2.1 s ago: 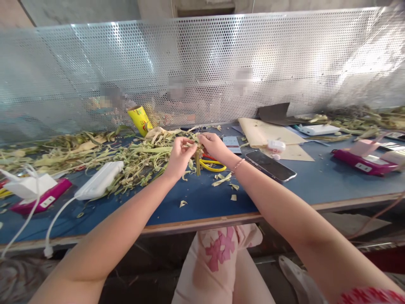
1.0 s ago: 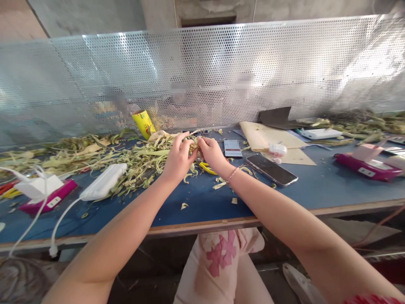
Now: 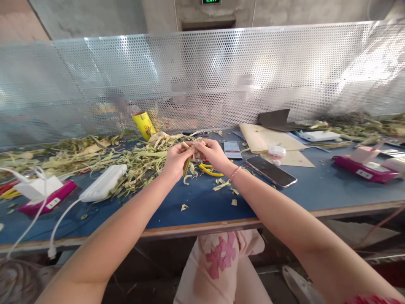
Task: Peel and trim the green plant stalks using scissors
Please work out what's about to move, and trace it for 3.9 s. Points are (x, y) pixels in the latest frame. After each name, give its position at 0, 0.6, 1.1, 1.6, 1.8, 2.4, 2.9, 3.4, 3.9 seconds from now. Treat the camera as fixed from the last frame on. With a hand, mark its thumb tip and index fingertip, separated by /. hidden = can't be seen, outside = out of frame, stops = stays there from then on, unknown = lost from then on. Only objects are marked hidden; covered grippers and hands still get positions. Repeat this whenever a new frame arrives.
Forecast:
left hand: (197, 147)/(194, 145) (194, 146)/(194, 147) (197, 155)/(196, 146) (195, 152)/(195, 148) (195, 152)/(194, 149) (194, 150)/(195, 153) (198, 159)/(191, 168) (199, 166)/(195, 174) (192, 151)/(200, 155)
right hand: (194, 141)/(201, 151) (194, 143)/(201, 155) (193, 145)/(202, 156) (195, 141)/(203, 152) (195, 141)/(203, 152) (195, 143)/(204, 153) (193, 150)/(205, 155) (192, 154)/(203, 159) (196, 147)/(204, 154)

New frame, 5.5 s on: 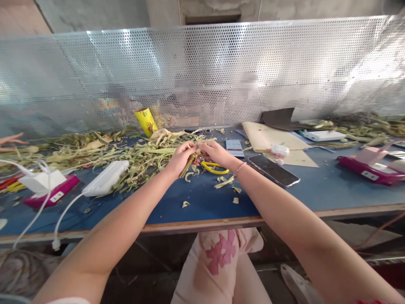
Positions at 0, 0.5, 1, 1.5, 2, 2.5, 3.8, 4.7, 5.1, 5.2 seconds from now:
small bundle of green plant stalks: (189, 161) (189, 165) (187, 164) (188, 165) (189, 161) (183, 159) stops
right hand: (196, 144)/(205, 152) (196, 143)/(207, 152) (195, 144)/(206, 154) (193, 145)/(204, 155) (196, 144)/(203, 154) (228, 157)/(235, 158) (283, 169)/(272, 161) (275, 178)/(263, 169) (275, 175)/(263, 161) (274, 175)/(264, 159)

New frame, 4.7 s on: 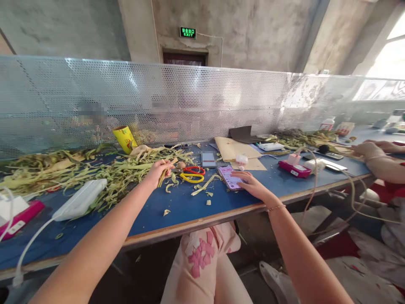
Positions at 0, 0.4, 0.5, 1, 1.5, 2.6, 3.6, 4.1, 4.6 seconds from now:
right hand: (238, 182)/(230, 176) (238, 180)/(230, 170) (237, 180)/(230, 169) (237, 180)/(229, 176) (238, 179)/(230, 174) (221, 176)/(230, 170) (224, 175)/(226, 165) unknown

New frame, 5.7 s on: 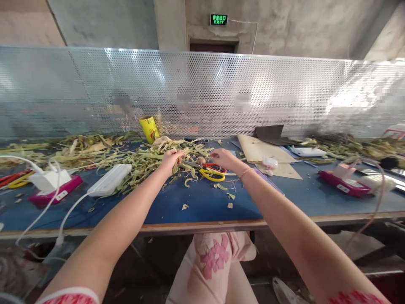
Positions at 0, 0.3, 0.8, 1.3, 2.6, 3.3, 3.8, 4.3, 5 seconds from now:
small bundle of green plant stalks: (177, 160) (178, 161) (179, 162) (189, 166) (184, 163) (185, 162) (191, 161) (184, 153) (170, 148)
small ball of brown twine: (201, 160) (204, 158) (209, 153) (206, 151) hidden hidden (204, 159) stops
left hand: (186, 152)/(181, 154) (185, 152)/(181, 155) (188, 154)/(185, 156) (199, 162)/(197, 161) (192, 154)/(189, 154) (189, 154)/(190, 154) (196, 155)/(195, 154) (185, 145)/(185, 143) (171, 140)/(169, 141)
right hand: (212, 158)/(209, 159) (199, 163)/(198, 161) (207, 145)/(208, 145) (207, 140)/(208, 143) (203, 159)/(202, 153) (199, 160)/(199, 163) (204, 142)/(206, 147) (212, 141)/(214, 146) (206, 161)/(211, 164)

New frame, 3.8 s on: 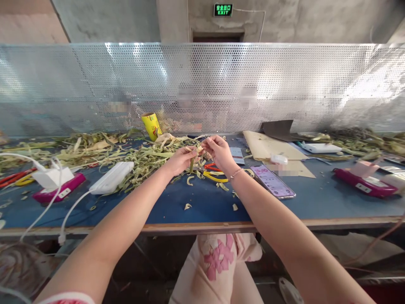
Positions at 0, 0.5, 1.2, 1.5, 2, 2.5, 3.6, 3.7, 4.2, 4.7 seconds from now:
small bundle of green plant stalks: (193, 158) (186, 149) (172, 144) (186, 154) (191, 157) (190, 156) (191, 157) (186, 154) (182, 152) (183, 153)
left hand: (199, 152)/(198, 151) (187, 141)/(187, 139) (172, 136)/(170, 137) (187, 143)/(184, 144) (197, 149)/(195, 150) (196, 150)/(195, 150) (196, 151)/(194, 151) (192, 147)/(191, 147) (185, 143)/(186, 141) (185, 145)/(187, 143)
right hand: (207, 138)/(210, 142) (216, 136)/(217, 142) (209, 158)/(215, 161) (198, 154)/(199, 150) (197, 157)/(195, 160) (199, 155)/(197, 156) (202, 153)/(198, 154) (201, 159)/(198, 159) (197, 158)/(198, 163) (206, 146)/(208, 151)

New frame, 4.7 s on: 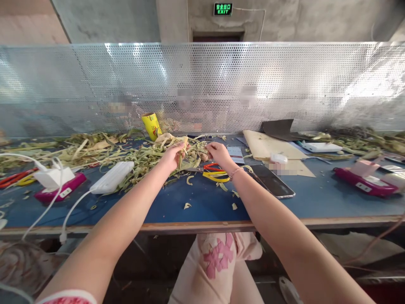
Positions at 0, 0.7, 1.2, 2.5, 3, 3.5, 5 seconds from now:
small bundle of green plant stalks: (182, 153) (183, 155) (173, 149) (183, 153) (184, 154) (182, 153) (192, 161)
left hand: (185, 145)/(186, 143) (188, 146)/(188, 146) (180, 144)/(177, 147) (193, 150)/(189, 152) (193, 149)/(188, 151) (190, 147)/(186, 149) (199, 155)/(196, 155)
right hand: (206, 146)/(207, 151) (213, 136)/(216, 144) (225, 135)/(226, 136) (215, 154)/(209, 147) (212, 149)/(210, 137) (219, 152)/(218, 139) (202, 151)/(204, 147)

